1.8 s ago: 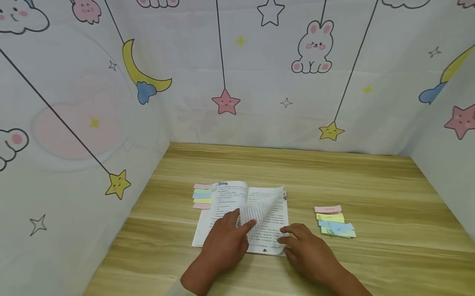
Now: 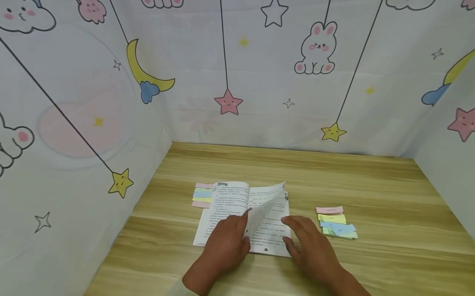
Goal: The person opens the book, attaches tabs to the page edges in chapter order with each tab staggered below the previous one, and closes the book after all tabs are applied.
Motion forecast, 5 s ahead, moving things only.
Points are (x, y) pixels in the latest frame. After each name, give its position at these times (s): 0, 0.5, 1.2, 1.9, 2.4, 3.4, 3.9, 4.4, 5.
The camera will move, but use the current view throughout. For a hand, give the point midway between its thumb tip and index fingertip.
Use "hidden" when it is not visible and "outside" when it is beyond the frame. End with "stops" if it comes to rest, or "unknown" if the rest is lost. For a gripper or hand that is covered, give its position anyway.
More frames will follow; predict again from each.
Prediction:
left hand: (245, 223) (241, 226) (247, 246) (246, 229) (238, 216) (245, 242) (248, 233) (234, 212) (242, 237)
right hand: (275, 230) (275, 248) (278, 245) (277, 232) (278, 243) (278, 243) (275, 233) (275, 249) (277, 251)

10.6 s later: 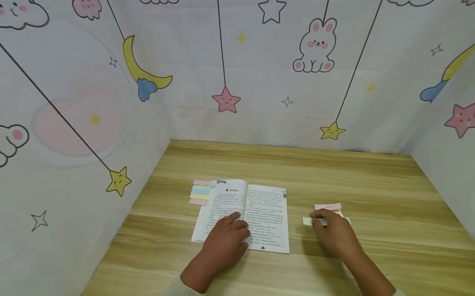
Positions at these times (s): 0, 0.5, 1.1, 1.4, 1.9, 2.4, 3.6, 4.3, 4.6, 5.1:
green sticky tab: (315, 221) (298, 218) (298, 217) (298, 217) (297, 217) (297, 217) (195, 204) stops
right hand: (306, 217) (288, 216) (284, 214) (285, 214) (285, 215) (284, 215) (296, 211) (281, 244) (276, 249) (275, 247)

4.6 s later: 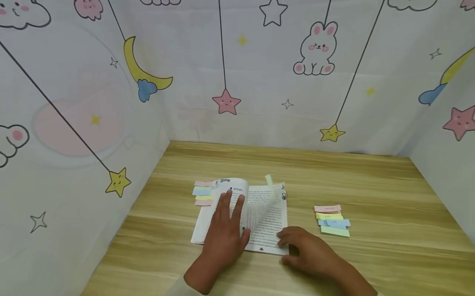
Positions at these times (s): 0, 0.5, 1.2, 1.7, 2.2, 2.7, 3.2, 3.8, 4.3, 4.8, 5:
left hand: (243, 213) (239, 234) (247, 241) (245, 221) (230, 209) (250, 233) (248, 234) (239, 223) (246, 238) (246, 236) (242, 220)
right hand: (276, 251) (275, 249) (276, 244) (275, 229) (274, 247) (276, 245) (275, 229) (275, 246) (277, 244) (276, 233) (276, 227)

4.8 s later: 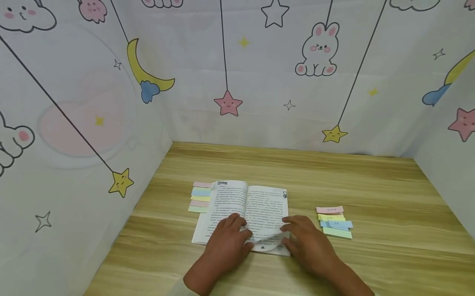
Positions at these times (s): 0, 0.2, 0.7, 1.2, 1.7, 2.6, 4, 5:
left hand: (248, 237) (244, 221) (244, 224) (249, 235) (237, 211) (250, 241) (250, 240) (236, 218)
right hand: (277, 234) (277, 228) (279, 242) (274, 237) (273, 241) (277, 241) (275, 240) (275, 249)

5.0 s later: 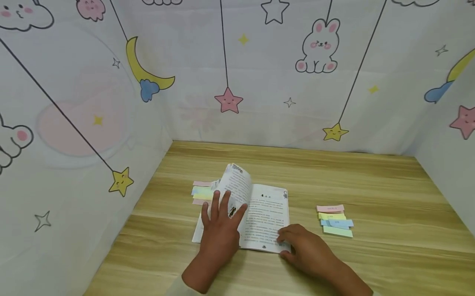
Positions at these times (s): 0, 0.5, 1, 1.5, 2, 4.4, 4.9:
blue sticky tab: (341, 223) (341, 223) (341, 223) (337, 222) (338, 223) (299, 223) (298, 223)
left hand: (236, 217) (245, 233) unknown
right hand: (275, 247) (275, 247) (307, 215) (325, 219) (327, 221) (284, 222) (283, 222)

